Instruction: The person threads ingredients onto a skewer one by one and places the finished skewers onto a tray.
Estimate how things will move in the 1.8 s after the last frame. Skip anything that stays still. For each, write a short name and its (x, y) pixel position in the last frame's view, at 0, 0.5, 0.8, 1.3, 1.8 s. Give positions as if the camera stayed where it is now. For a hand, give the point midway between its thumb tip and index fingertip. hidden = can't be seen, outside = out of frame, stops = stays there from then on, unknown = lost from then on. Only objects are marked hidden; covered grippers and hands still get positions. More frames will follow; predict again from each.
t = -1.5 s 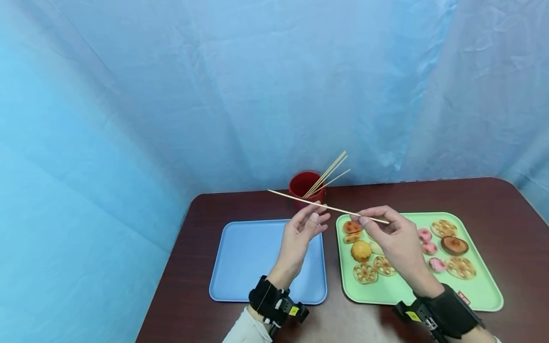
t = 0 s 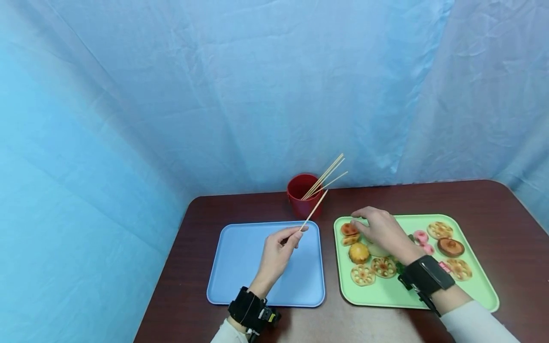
dark orange lotus root piece: (348, 229) (347, 229) (347, 229) (349, 227) (354, 214)

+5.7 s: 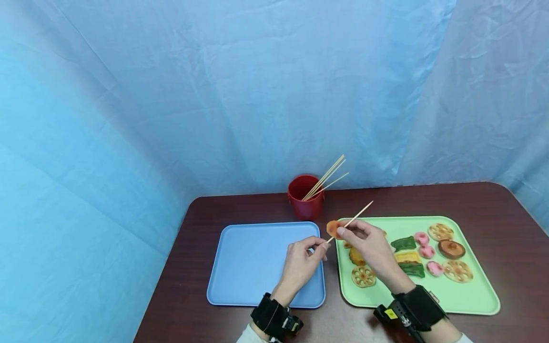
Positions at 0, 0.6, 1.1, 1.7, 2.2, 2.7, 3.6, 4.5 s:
dark orange lotus root piece: (335, 229) (329, 234) (321, 234) (319, 234) (319, 236) (318, 236) (316, 237) (318, 241)
pale half lotus root slice: (347, 245) (347, 245) (347, 245) hidden hidden (347, 238) (358, 223) (366, 207)
left hand: (330, 244) (331, 247) (321, 245) (317, 245) (318, 247) stops
right hand: (340, 228) (333, 234) (349, 221) (347, 242) (352, 241) (347, 237) (355, 219) (367, 200)

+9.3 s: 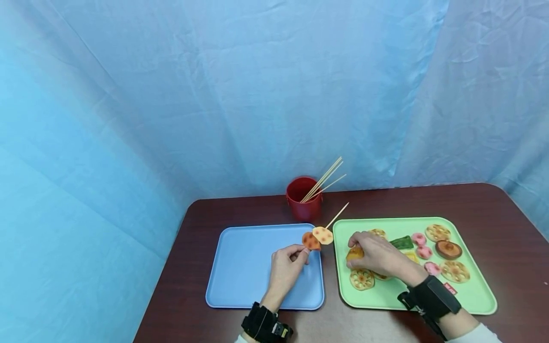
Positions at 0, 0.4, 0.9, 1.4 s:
yellow corn cob piece: (355, 255) (359, 244) (361, 228) (366, 215)
right hand: (349, 255) (351, 244) (358, 220) (370, 205)

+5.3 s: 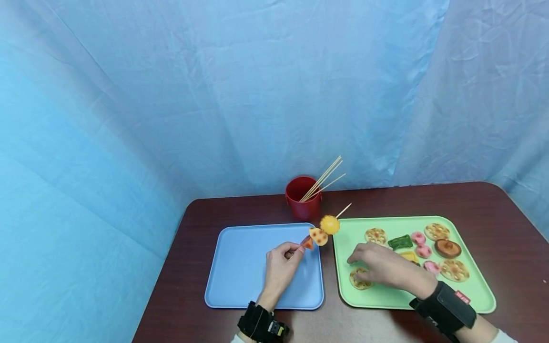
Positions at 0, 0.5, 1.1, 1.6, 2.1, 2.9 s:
round lotus root slice: (360, 278) (358, 277) (360, 277) (362, 261) (364, 234) (373, 216)
right hand: (351, 271) (356, 280) (358, 277) (354, 257) (362, 226) (376, 206)

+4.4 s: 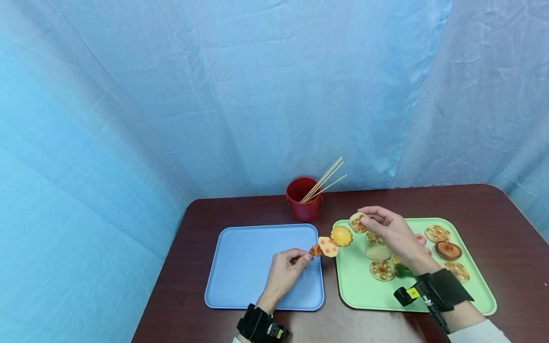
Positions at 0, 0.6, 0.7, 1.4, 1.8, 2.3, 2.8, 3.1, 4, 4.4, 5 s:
wooden skewer: (327, 245) (326, 243) (326, 243) (324, 242) (324, 243) (325, 245) (321, 244) (317, 244) (262, 243) (236, 254) (223, 263)
dark orange lotus root piece: (316, 251) (315, 246) (315, 247) (313, 246) (313, 248) (316, 251) (313, 251) (308, 250) (257, 255) (233, 266) (222, 274)
pale half lotus root slice: (328, 247) (327, 243) (327, 243) (324, 242) (324, 243) (325, 245) (321, 244) (316, 244) (262, 243) (236, 254) (223, 262)
yellow corn cob piece: (341, 236) (341, 234) (341, 234) (339, 233) (338, 233) (339, 235) (335, 234) (328, 233) (269, 230) (243, 240) (227, 248)
round lotus root slice: (359, 223) (356, 222) (356, 221) (353, 220) (351, 221) (351, 221) (348, 221) (342, 219) (277, 213) (248, 222) (231, 232)
left hand: (313, 256) (313, 253) (313, 253) (310, 252) (311, 253) (313, 256) (310, 256) (305, 256) (256, 262) (232, 275) (220, 283)
right hand: (362, 215) (362, 216) (362, 216) (358, 215) (356, 216) (354, 216) (351, 215) (354, 212) (366, 215) stops

